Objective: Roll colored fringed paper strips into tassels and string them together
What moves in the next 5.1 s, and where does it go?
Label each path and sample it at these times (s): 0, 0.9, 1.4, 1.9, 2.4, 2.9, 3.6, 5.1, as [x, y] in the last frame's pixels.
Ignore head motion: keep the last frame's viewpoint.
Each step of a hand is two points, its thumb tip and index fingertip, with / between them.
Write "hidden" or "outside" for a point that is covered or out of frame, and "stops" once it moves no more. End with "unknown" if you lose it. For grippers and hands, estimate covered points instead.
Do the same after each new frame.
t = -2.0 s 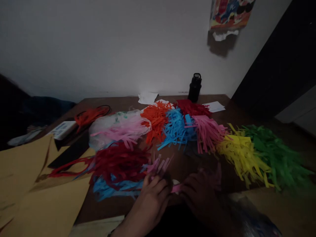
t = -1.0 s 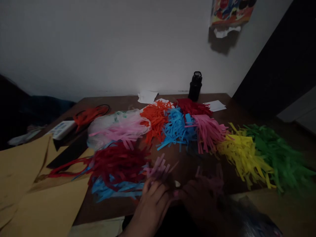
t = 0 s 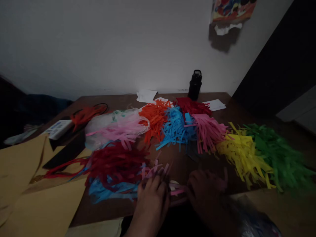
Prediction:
pink fringed paper strip: [178, 190] [179, 215] [186, 220] [196, 226] outside [176, 235] [174, 234] outside
left hand: [164, 191]/[170, 183] [177, 213]/[179, 223] unknown
right hand: [186, 182]/[189, 188] [188, 215]/[180, 210] [217, 221]/[208, 224] outside/[195, 230] [191, 233]/[185, 229] [184, 214]/[184, 223] [190, 215]/[183, 219] [188, 226]/[185, 231]

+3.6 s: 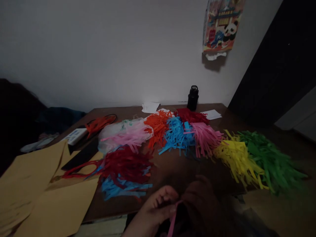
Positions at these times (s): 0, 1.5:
pink fringed paper strip: [174, 216] [183, 224]
left hand: [178, 209]/[176, 202] [183, 214]/[180, 214]
right hand: [187, 201]/[181, 205] [186, 211]/[183, 214]

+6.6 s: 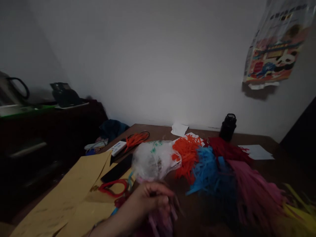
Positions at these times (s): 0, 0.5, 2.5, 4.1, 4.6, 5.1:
left hand: [170, 195]/[171, 196] outside outside outside outside outside

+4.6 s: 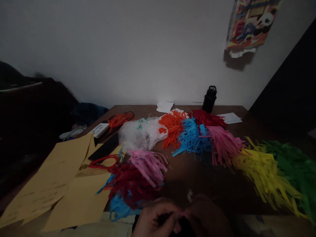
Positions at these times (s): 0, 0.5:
left hand: [176, 210]/[178, 226] [168, 217]/[178, 220]

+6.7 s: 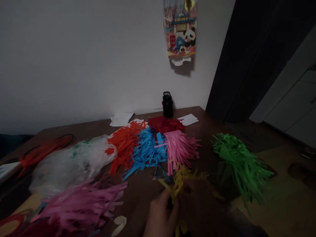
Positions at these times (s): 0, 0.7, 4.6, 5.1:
stack of yellow fringed paper: [183, 188] [181, 202] hidden hidden
left hand: [181, 196]/[181, 188] [171, 200]/[178, 189] unknown
right hand: [179, 196]/[181, 182] [188, 189]/[184, 192] [212, 180]/[204, 175] unknown

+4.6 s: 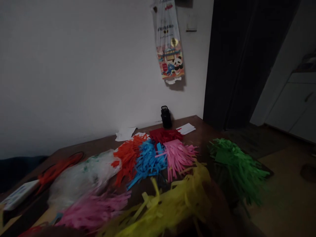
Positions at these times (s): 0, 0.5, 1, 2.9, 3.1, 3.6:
pink paper tassel: [94, 210] [94, 210] [94, 210] [94, 210] [94, 210] [97, 202]
dark red paper tassel: [32, 232] [32, 232] [32, 232] [32, 232] [32, 232] outside
stack of yellow fringed paper: hidden hidden [174, 143] [142, 171] stops
yellow fringed paper strip: [193, 194] hidden hidden outside [130, 222] [146, 218]

